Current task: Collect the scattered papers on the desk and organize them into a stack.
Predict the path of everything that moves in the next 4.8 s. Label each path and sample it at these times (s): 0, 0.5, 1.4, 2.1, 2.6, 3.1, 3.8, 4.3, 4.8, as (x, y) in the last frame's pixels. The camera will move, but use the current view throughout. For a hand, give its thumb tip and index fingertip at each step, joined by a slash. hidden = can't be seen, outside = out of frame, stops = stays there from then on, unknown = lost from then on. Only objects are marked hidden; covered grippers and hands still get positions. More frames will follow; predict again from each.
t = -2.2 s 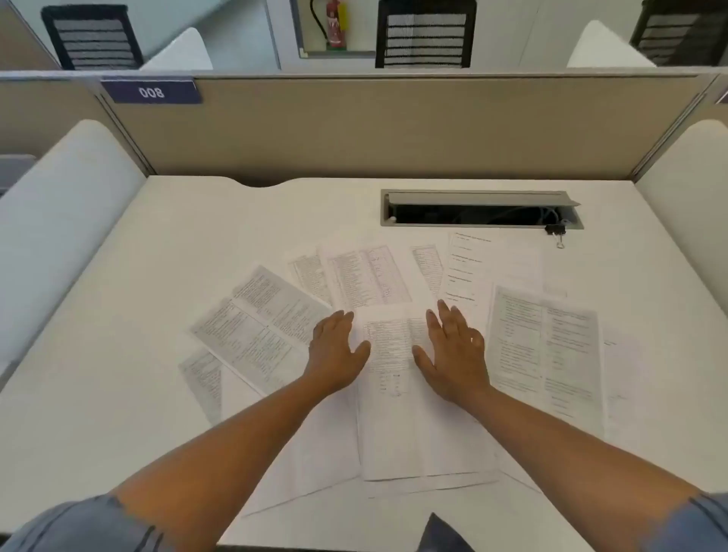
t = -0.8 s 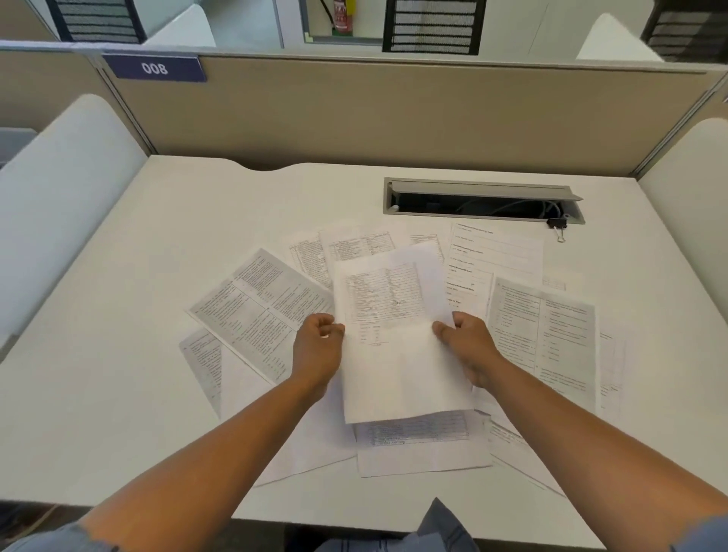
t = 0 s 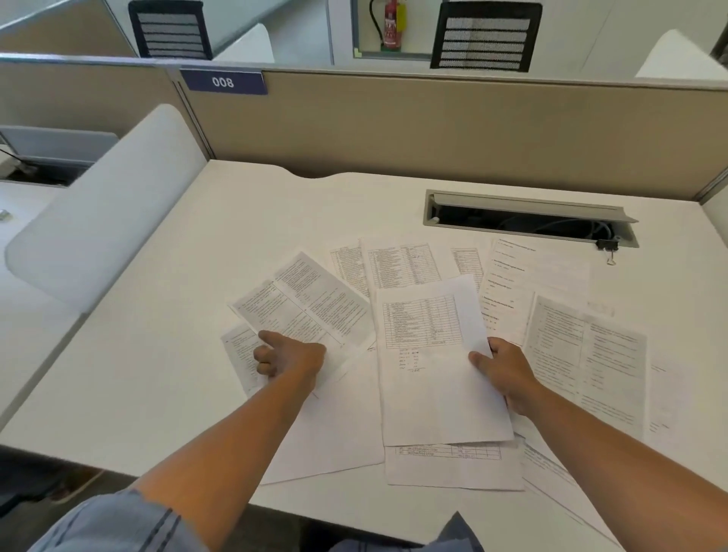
white sheet with half-page table: (438, 362) (437, 362) (455, 349) hidden hidden hidden hidden hidden hidden
grey two-column text sheet: (305, 315) (316, 323) (376, 291) (407, 339) (416, 280) (408, 302) (407, 351) (398, 361) (398, 363)
white sheet with small table: (324, 415) (324, 415) (324, 415) (324, 415) (324, 415) (324, 415) (308, 393) (297, 390) (298, 391)
grey printed text sheet: (241, 355) (241, 355) (241, 355) (241, 355) (241, 355) (241, 355) (241, 355) (241, 355) (231, 342)
left hand: (319, 350)/(260, 337) (304, 341)/(265, 337) (329, 292)/(336, 284) (369, 327)/(369, 320) (384, 291)/(369, 267) (386, 324)/(379, 297) (314, 361)/(273, 339) (272, 365)/(263, 357) (281, 370)/(249, 363)
right hand: (473, 354)/(472, 349) (471, 353)/(469, 348) (473, 335)/(467, 331) (465, 315)/(445, 321) (452, 304)/(450, 285) (436, 338)/(429, 313) (437, 349)/(437, 346) (428, 357)/(428, 356) (428, 359)/(428, 355)

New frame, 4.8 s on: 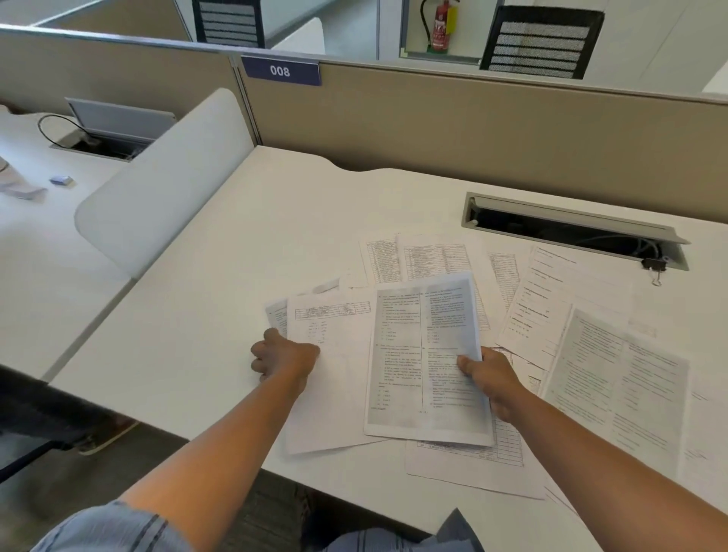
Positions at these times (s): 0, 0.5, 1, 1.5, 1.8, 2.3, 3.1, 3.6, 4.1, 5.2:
grey two-column text sheet: (427, 357) (426, 356) (425, 355) (427, 350) (468, 372) hidden hidden hidden hidden hidden
white sheet with small table: (334, 370) (334, 366) (328, 297) (352, 268) (393, 305) (429, 321) (460, 293) (465, 294) (496, 337) (518, 369)
grey printed text sheet: (276, 315) (298, 297) hidden hidden hidden hidden hidden hidden hidden hidden
grey two-column text sheet: (618, 387) (618, 387) (618, 387) (618, 387) (618, 387) (618, 387) (618, 387) (618, 387) (618, 387) (629, 418)
left hand: (312, 351)/(282, 340) (310, 349)/(305, 338) (311, 259)/(301, 275) (334, 228)/(328, 241) (355, 260)/(353, 267) (376, 293)/(363, 282) (390, 309)/(410, 284) (407, 307)/(413, 291) (436, 321)/(442, 319) (456, 347)/(466, 345)
right hand: (457, 358)/(457, 355) (457, 358)/(458, 355) (459, 357)/(456, 354) (458, 354)/(457, 351) (459, 336)/(456, 330) (504, 300)/(459, 310) (481, 319)/(479, 298) (480, 327)/(478, 310) (529, 342)/(525, 342) (696, 461)/(714, 456)

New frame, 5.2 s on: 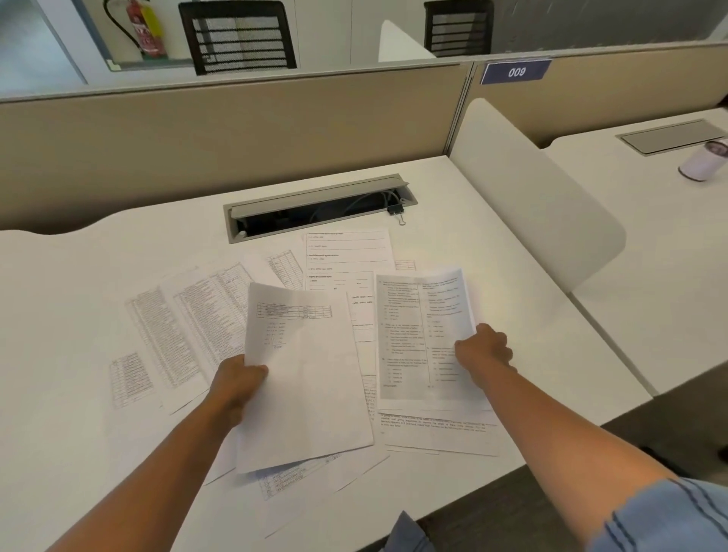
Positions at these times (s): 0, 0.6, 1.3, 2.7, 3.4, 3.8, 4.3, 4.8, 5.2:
white sheet with small table: (305, 373) (301, 370) (286, 361) hidden hidden hidden hidden hidden hidden
grey two-column text sheet: (425, 339) (433, 334) (436, 284) (222, 297) (237, 333) (238, 337) (241, 341) (265, 339) (264, 344)
left hand: (262, 375)/(268, 368) (259, 371)/(264, 361) (243, 365)/(247, 354) (102, 326)/(169, 294) (126, 342)/(173, 345) (133, 347)/(165, 352) (144, 349)/(183, 347) (232, 358)/(227, 344) (235, 376)/(231, 361)
right hand: (467, 347)/(476, 335) (487, 328)/(481, 328) (499, 292)/(489, 286) (291, 300)/(289, 284) (281, 342)/(273, 321) (284, 344)/(270, 324) (282, 353)/(269, 331) (289, 319)/(289, 313) (293, 336)/(295, 330)

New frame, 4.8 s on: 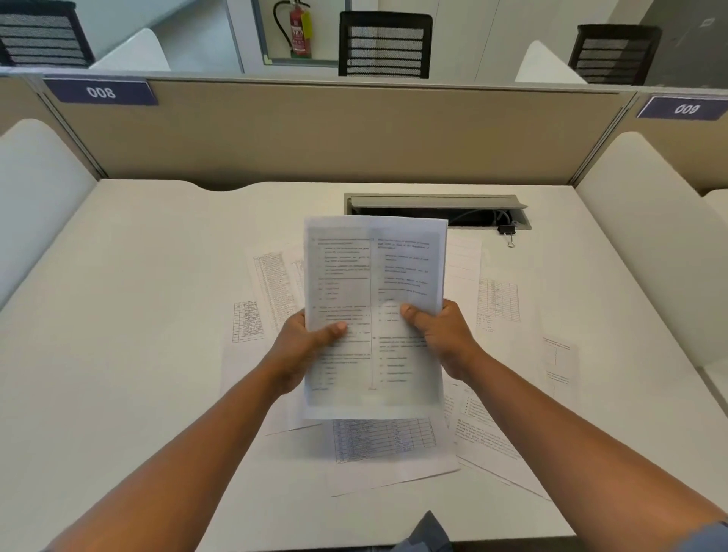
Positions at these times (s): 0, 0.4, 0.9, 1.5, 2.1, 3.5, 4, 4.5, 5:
grey two-column text sheet: (374, 319) (368, 324) (380, 334) (378, 339) (381, 338) hidden hidden hidden hidden
white sheets with long tables: (281, 285) (281, 285) (281, 285) (299, 269) (298, 219) (353, 301) (349, 268) (348, 270) (355, 276)
left hand: (347, 327)/(341, 314) (340, 344)/(336, 330) (289, 338)/(258, 325) (310, 317)/(300, 321) (257, 262)/(261, 270) (299, 293)/(311, 296) (301, 291)/(305, 278) (299, 299)/(313, 279) (318, 297)/(320, 286)
right hand: (401, 306)/(401, 302) (397, 324)/(396, 319) (408, 330)/(410, 329) (404, 336)/(406, 336) (407, 336)/(409, 334) (398, 311)/(391, 306) (391, 315)/(386, 294) (386, 306)/(383, 288) (388, 298)/(387, 291)

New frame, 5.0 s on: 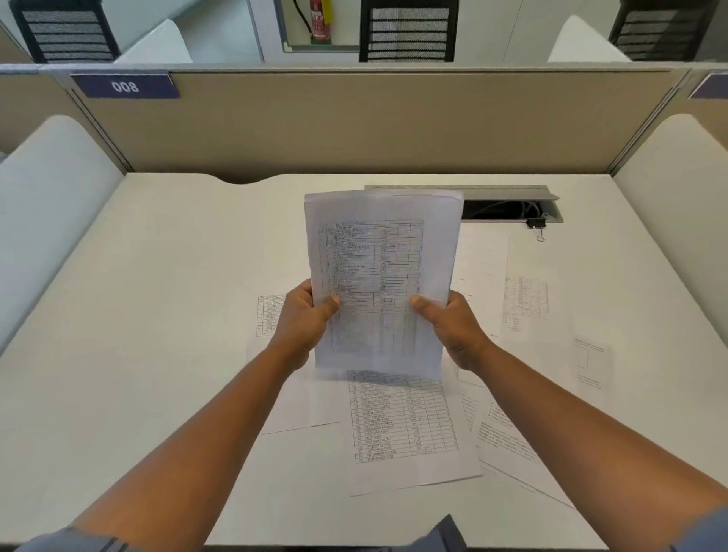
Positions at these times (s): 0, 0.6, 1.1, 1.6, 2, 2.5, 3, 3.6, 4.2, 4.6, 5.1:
white sheets with long tables: (380, 285) (412, 352) (411, 362) (410, 363) (410, 363) (412, 352) (390, 346) (391, 348) (392, 347) (393, 346) (392, 335)
white sheet with full-page table: (407, 421) (407, 421) (407, 421) (422, 490) (389, 448) (344, 392) (299, 371) (300, 370) (302, 373) (278, 345) (272, 328)
white sheet with short table: (298, 381) (298, 381) (298, 381) (298, 381) (298, 381) (298, 381) hidden hidden (263, 307) hidden hidden
left hand: (338, 295)/(340, 283) (354, 356)/(344, 342) (345, 373)/(342, 367) (347, 375)/(348, 369) unknown
right hand: (410, 296)/(409, 289) (439, 343)/(435, 342) (436, 352)/(434, 350) (438, 352)/(434, 351) (438, 352)/(433, 350) (439, 346)/(436, 346) (417, 337)/(413, 336) (418, 341)/(415, 341) (419, 341)/(417, 339) (419, 338)/(417, 335) (414, 326)/(411, 319)

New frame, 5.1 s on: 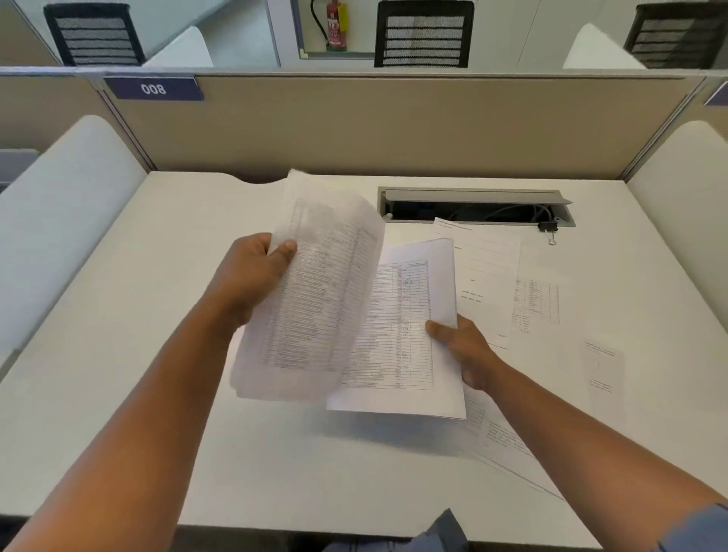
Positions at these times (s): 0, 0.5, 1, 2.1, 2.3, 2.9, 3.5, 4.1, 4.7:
white sheets with long tables: (404, 330) (407, 327) (439, 266) hidden hidden hidden hidden hidden hidden
white sheet with full-page table: (313, 290) (328, 309) (372, 326) (376, 295) (381, 296) (380, 298) (385, 297) (373, 328) (369, 331)
white printed form sheet: (482, 281) (482, 281) (482, 281) (482, 281) (482, 281) (482, 281) (482, 281) (475, 275) (469, 274)
left hand: (294, 239)/(301, 256) (298, 269)/(318, 279) (316, 281)/(324, 296) (317, 285)/(332, 279) (317, 281)/(340, 283) (327, 312)/(344, 298) (347, 309)/(351, 293) (340, 330)/(343, 315) (334, 332)/(337, 318)
right hand: (425, 322)/(422, 315) (427, 314)/(419, 313) (423, 309)/(413, 312) (410, 304)/(405, 287) (413, 307)/(406, 287) (411, 323)/(405, 300) (414, 310)/(409, 300) (476, 320)/(492, 310) (475, 312)/(513, 311)

